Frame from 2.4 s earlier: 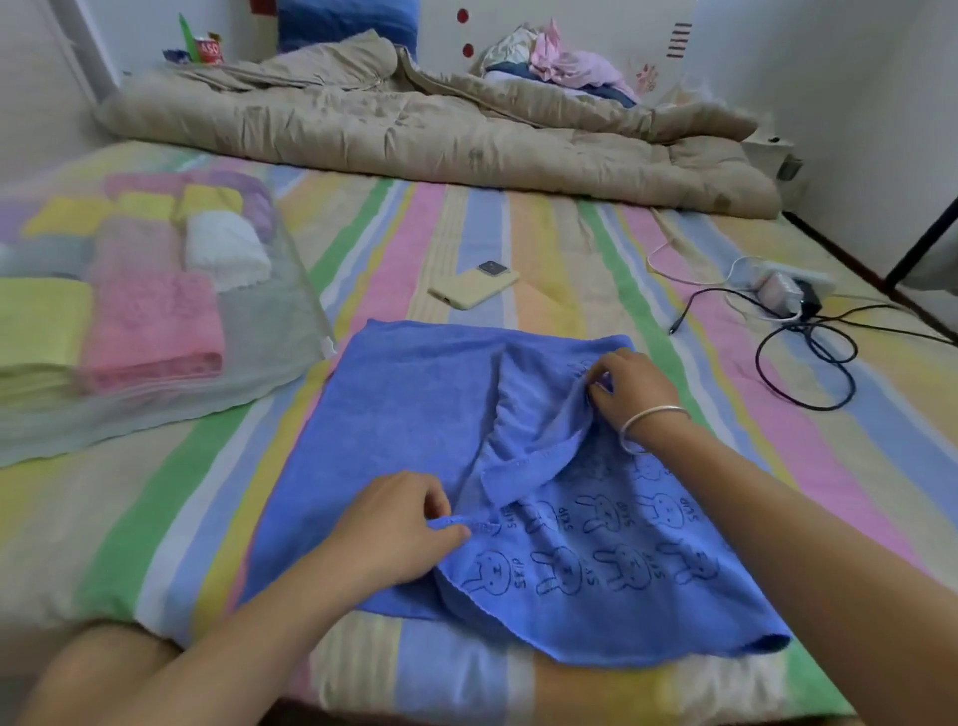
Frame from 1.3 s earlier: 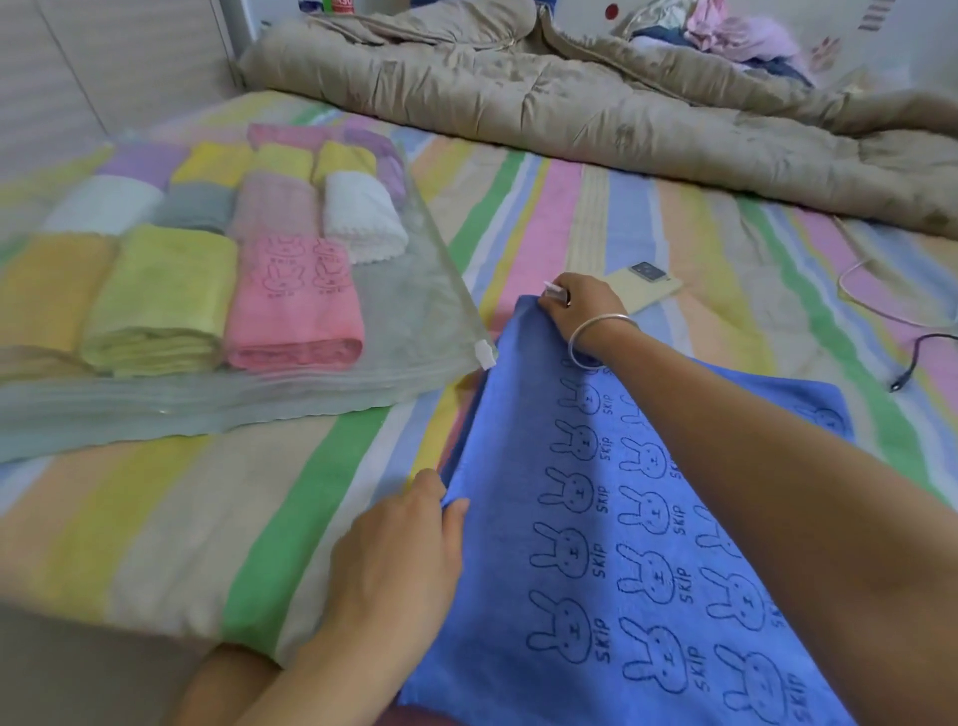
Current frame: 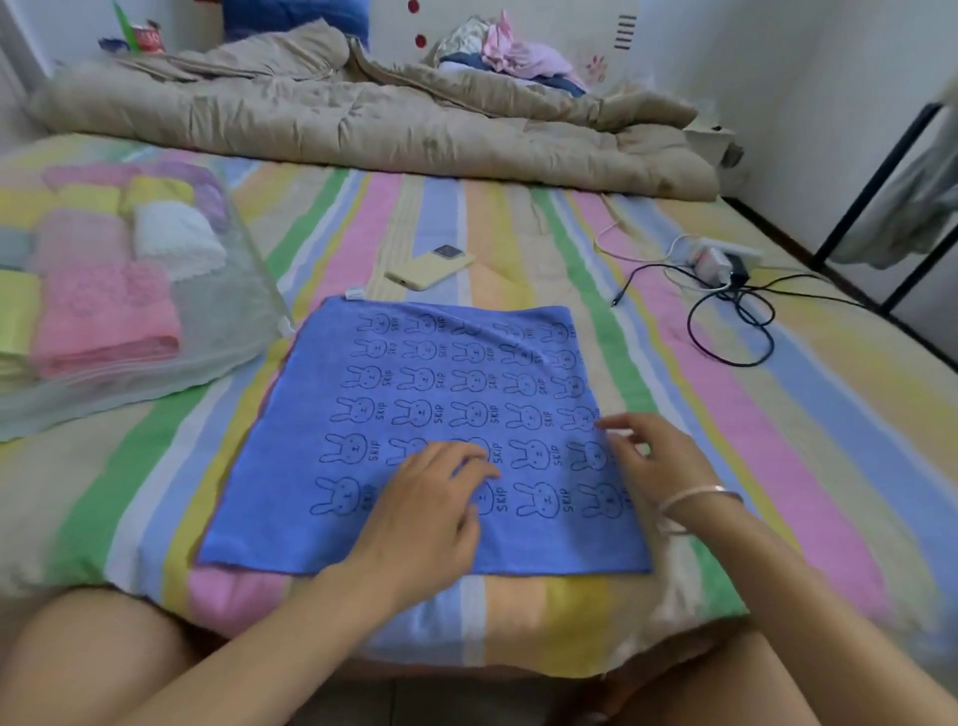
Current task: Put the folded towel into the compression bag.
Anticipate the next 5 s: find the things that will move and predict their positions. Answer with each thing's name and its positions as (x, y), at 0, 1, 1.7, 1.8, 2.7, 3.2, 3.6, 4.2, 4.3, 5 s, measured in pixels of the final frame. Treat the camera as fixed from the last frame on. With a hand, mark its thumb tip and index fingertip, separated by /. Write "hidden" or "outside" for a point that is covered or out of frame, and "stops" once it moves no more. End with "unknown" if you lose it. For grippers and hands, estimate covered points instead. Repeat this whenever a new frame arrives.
blue bunny-print towel: (434, 427) (424, 427) (380, 429) (375, 428) (342, 409) (345, 415) (348, 434) (401, 457) (399, 458) (391, 450)
left hand: (468, 506)/(497, 479) (607, 487)/(603, 499) (286, 488)/(316, 468) (254, 498)/(297, 462) (322, 535)/(335, 464) (299, 575)/(347, 481) (256, 540)/(287, 484) (315, 460)/(293, 488) (308, 456)/(289, 457) (308, 534)/(341, 479)
right hand: (607, 431)/(591, 424) (570, 317)/(557, 310) (394, 275)/(393, 266) (364, 281)/(365, 272) (384, 509)/(371, 454) (416, 524)/(373, 489) (446, 494)/(418, 480) (472, 452)/(484, 486) (473, 455)/(482, 487) (475, 532)/(445, 472)

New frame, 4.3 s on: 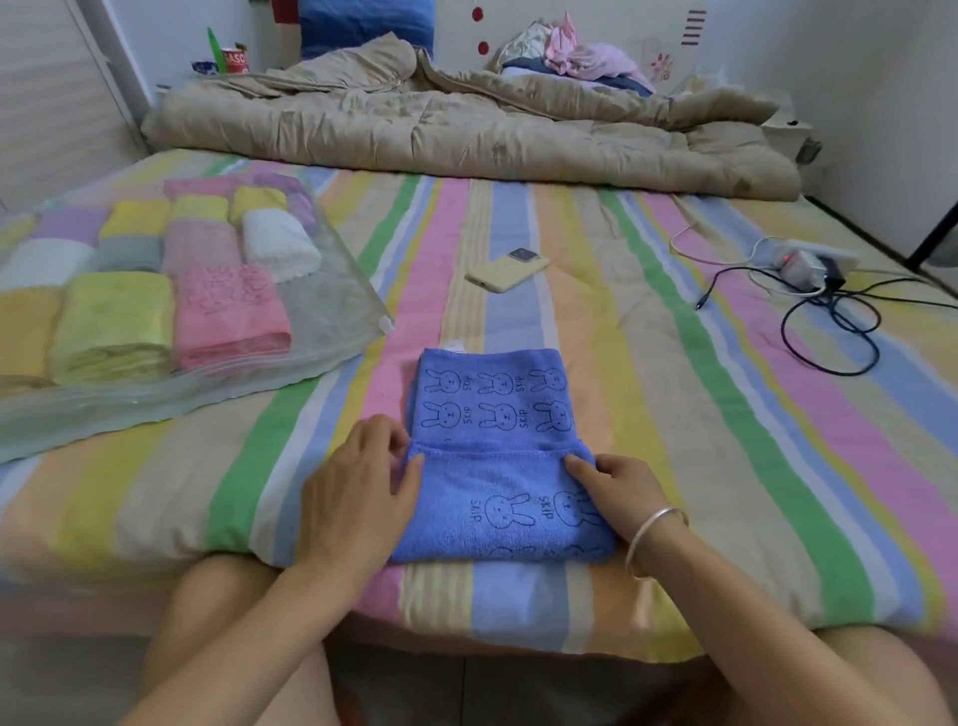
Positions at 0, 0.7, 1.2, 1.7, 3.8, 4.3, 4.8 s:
blue bunny-print towel: (497, 455) (492, 446) (493, 455) (493, 457) (200, 394) (280, 336) (326, 302)
clear vacuum compression bag: (168, 287) (168, 287) (168, 287) (168, 287) (190, 296) (183, 302) (192, 329)
left hand: (419, 449)/(403, 449) (419, 522)/(446, 472) (415, 413)/(400, 448) (418, 415)/(400, 440) (183, 373)/(221, 377) unknown
right hand: (565, 456)/(572, 488) (574, 531)/(545, 471) (556, 423)/(561, 434) (560, 430)/(584, 461) (249, 306)/(255, 291) (252, 286)/(250, 289) (361, 306)/(378, 299)

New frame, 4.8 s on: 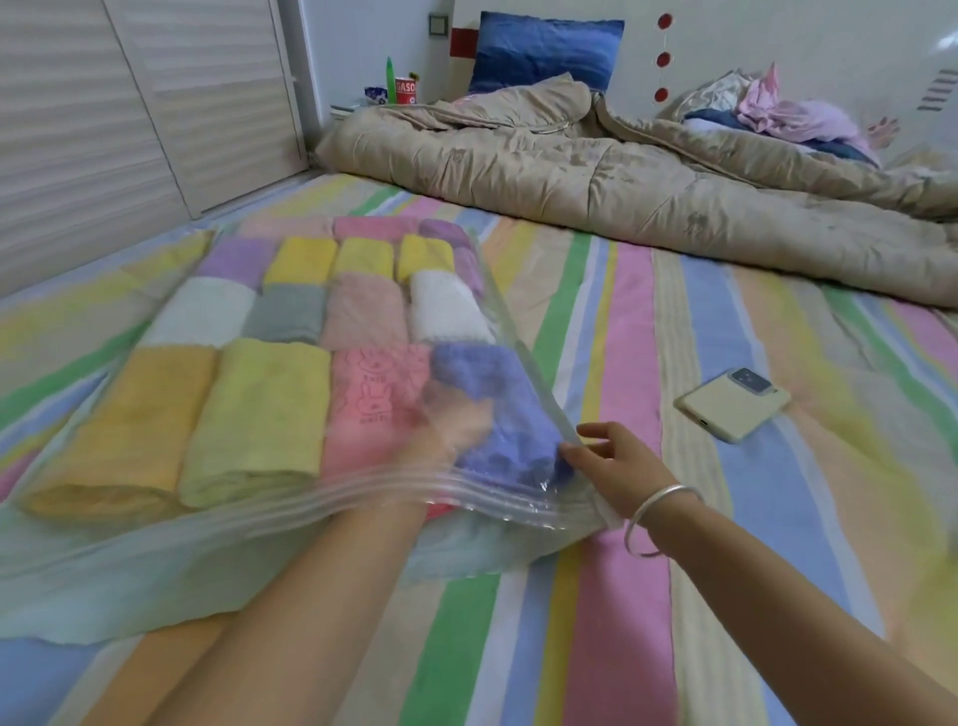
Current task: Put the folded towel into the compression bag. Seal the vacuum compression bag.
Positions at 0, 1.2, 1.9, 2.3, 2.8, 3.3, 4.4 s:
blue bunny-print towel: (501, 412) (497, 412) (529, 537) stops
clear vacuum compression bag: (322, 367) (318, 377) (315, 472) (320, 472) (319, 481) (318, 485) (336, 480)
left hand: (483, 398)/(441, 397) (476, 470)/(462, 412) outside (638, 678)/outside (631, 676)/outside (602, 674)/outside (477, 661)/outside
right hand: (559, 442)/(574, 427) (572, 475)/(586, 514) (620, 645)/(631, 714) (638, 667)/outside (632, 675)/outside (632, 684)/outside (472, 653)/outside

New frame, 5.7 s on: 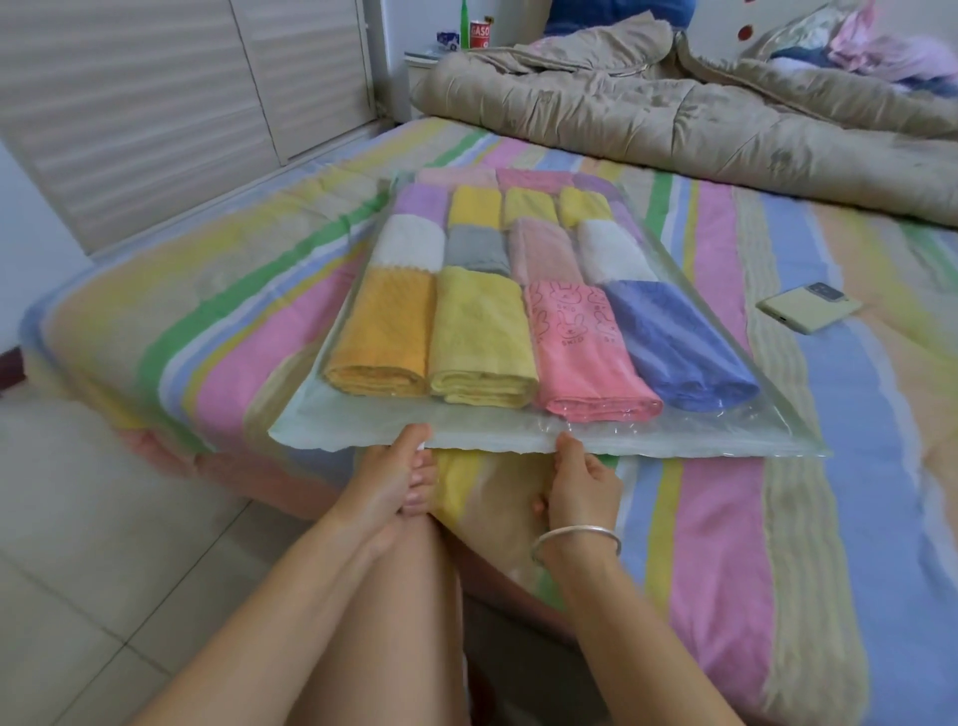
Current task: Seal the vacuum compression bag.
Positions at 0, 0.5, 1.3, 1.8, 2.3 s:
clear vacuum compression bag: (521, 299) (506, 301) stops
left hand: (430, 428)/(414, 460) (398, 425)/(375, 457) (324, 426)/(287, 457) (316, 428)/(279, 458) (300, 425)/(260, 456)
right hand: (566, 433)/(567, 472) (432, 425)/(426, 472) (427, 433)/(417, 469) (427, 434)/(419, 475) (430, 432)/(420, 466)

